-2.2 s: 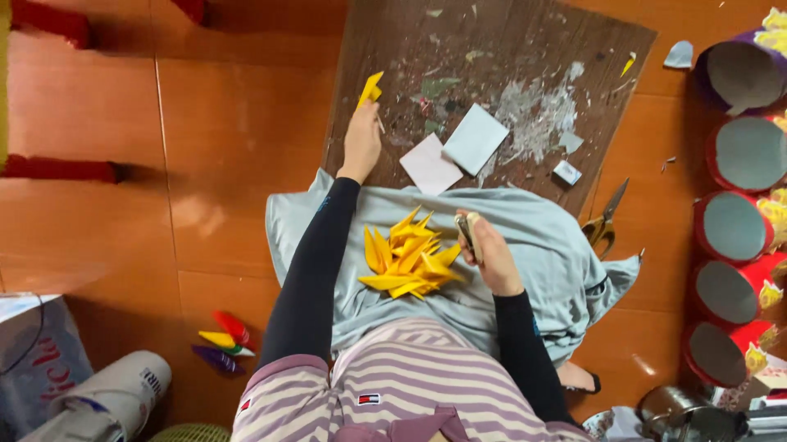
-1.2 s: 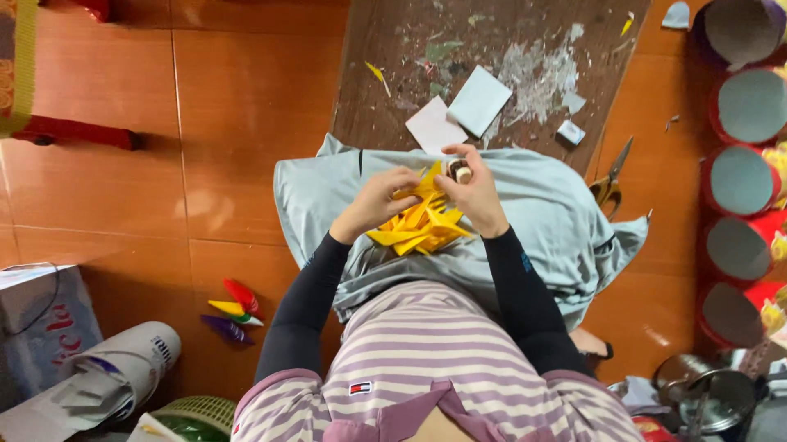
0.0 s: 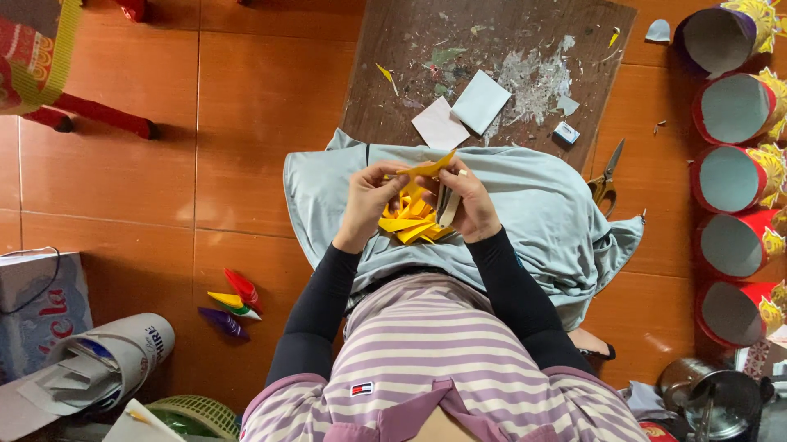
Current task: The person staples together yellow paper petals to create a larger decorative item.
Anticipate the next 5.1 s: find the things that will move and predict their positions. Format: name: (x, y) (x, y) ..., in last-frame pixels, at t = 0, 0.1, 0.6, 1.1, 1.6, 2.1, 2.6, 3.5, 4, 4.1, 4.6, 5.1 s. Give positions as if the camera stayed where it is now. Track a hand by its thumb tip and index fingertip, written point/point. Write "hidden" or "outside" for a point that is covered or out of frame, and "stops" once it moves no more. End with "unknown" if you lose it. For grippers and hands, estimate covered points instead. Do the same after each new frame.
small cream stapler: (449, 203) (445, 206) (441, 191) (440, 185) (440, 180) (437, 193) (428, 195) (504, 105) (488, 105) stops
folded yellow paper petal: (427, 168) (428, 170) (412, 168) (416, 162) (428, 157) (424, 169) (434, 182) (383, 179) (389, 191) (381, 189) (357, 192) (388, 216)
left hand: (405, 176)/(409, 173) (395, 176)/(402, 175) (413, 179)/(411, 165) (406, 176)/(414, 137) (407, 179)/(414, 183) (404, 185)/(408, 184) (408, 202)/(417, 186) (379, 201)/(381, 188) (393, 209)/(395, 190) (385, 204)/(391, 192) (362, 195)/(367, 185) (385, 228)/(384, 219)
right hand: (443, 171)/(437, 162) (445, 173)/(435, 165) (422, 190)/(424, 184) (410, 199)/(410, 192) (419, 183)/(429, 157) (452, 179)/(438, 179) (423, 207)/(419, 195) (494, 124)/(512, 99) (393, 197)/(391, 197) (396, 197)/(391, 195) (400, 207)/(393, 202) (398, 213)/(396, 209)

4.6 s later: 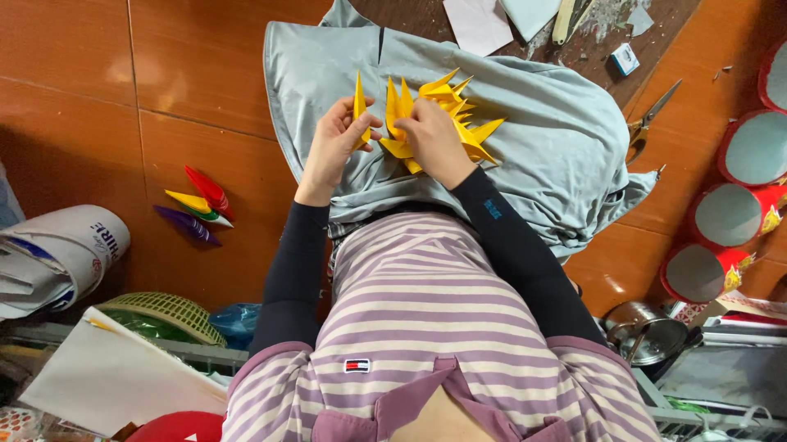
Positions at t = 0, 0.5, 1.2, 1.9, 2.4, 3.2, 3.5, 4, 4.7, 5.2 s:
folded yellow paper petal: (359, 108) (390, 143) (353, 128) (378, 151) (421, 168) (381, 115) (352, 107) (340, 109) (371, 118) (392, 123)
folded yellow paper petal: hidden hidden (447, 83) (457, 76) (459, 75) (416, 94) (375, 84) (362, 84) (396, 99) (418, 103)
folded yellow paper petal: hidden hidden hidden hidden hidden hidden (409, 108) (398, 113) (470, 68) (433, 89)
left hand: (366, 115)/(372, 101) (384, 157)/(385, 146) (373, 145)/(377, 138) (382, 171)/(387, 166) (425, 185)/(430, 172) (399, 127)/(402, 120) (374, 114)/(374, 108) (361, 116)/(362, 106) (392, 132)/(390, 119) (410, 137)/(407, 124)
right hand: (408, 136)/(401, 127) (402, 139)/(400, 134) (446, 106)/(445, 104) (452, 99)/(451, 99) (455, 104)/(453, 102) (416, 126)/(414, 122) (416, 112)/(419, 89) (406, 140)/(411, 136) (458, 91)/(458, 97) (421, 112)/(419, 125)

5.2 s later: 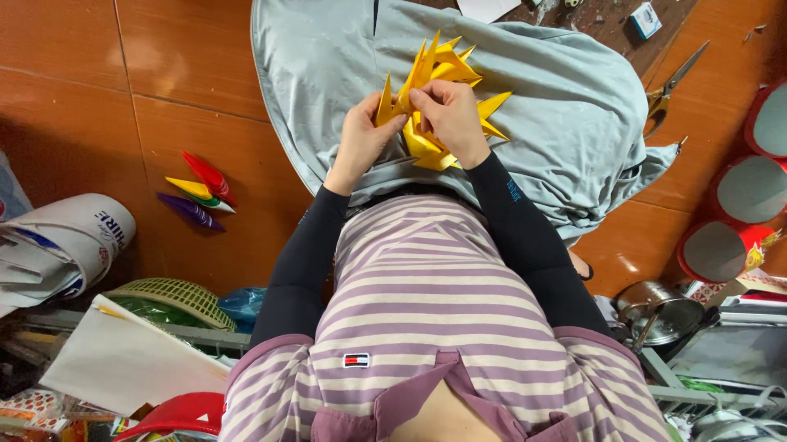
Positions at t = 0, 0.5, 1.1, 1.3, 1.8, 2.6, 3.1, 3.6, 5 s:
folded yellow paper petal: (385, 103) (368, 99) (360, 84) (365, 98) (364, 103) (374, 78) (384, 89) (381, 80) (407, 138)
folded yellow paper petal: hidden hidden hidden hidden hidden (399, 66) (420, 63) (398, 93) hidden
left hand: (405, 118)/(401, 103) (367, 91)/(390, 86) (366, 82)/(355, 47) (369, 93)/(359, 59) (365, 94)/(376, 86) (381, 64)/(390, 73) (385, 83)/(401, 82) (376, 65)/(385, 37) (406, 141)/(410, 150)
right hand: (415, 91)/(413, 105) (407, 106)/(413, 113) (375, 135)/(380, 132) (375, 224)/(374, 226) outside (486, 422)/(448, 425) (421, 100)/(417, 87) (411, 119)/(397, 108) (467, 84)/(463, 88)

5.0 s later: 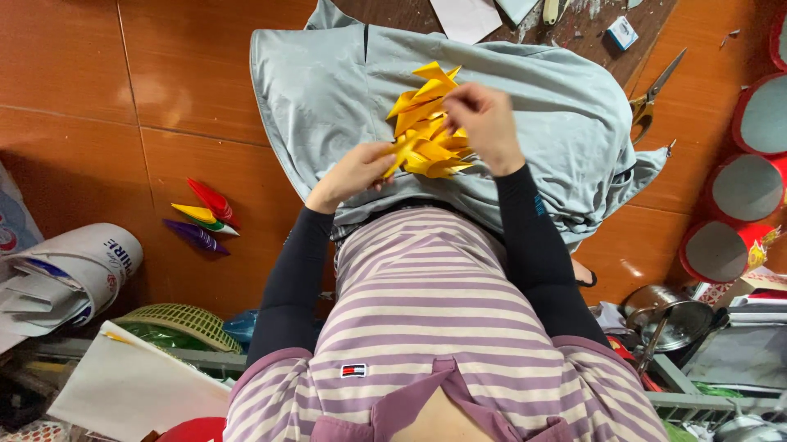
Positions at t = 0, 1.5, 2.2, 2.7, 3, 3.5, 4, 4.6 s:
folded yellow paper petal: (396, 156) (372, 124) (359, 127) (376, 140) (364, 128) (374, 135) (363, 129) (370, 126)
folded yellow paper petal: hidden (436, 71) (425, 86) (425, 86) (427, 88) (387, 101) hidden hidden
left hand: (395, 158)/(400, 167) (364, 116)/(386, 111) (356, 113)/(377, 112) (373, 119)/(391, 129) (364, 113)/(382, 114) (366, 112)/(388, 123) (360, 110)/(381, 114) (373, 110)/(390, 106)
right hand: (448, 102)/(444, 106) (421, 96)/(423, 96) (394, 139)/(400, 131) (393, 145)/(384, 138) (417, 86)/(419, 76) (392, 131)/(385, 126) (388, 115)/(395, 112) (391, 136)/(382, 136)

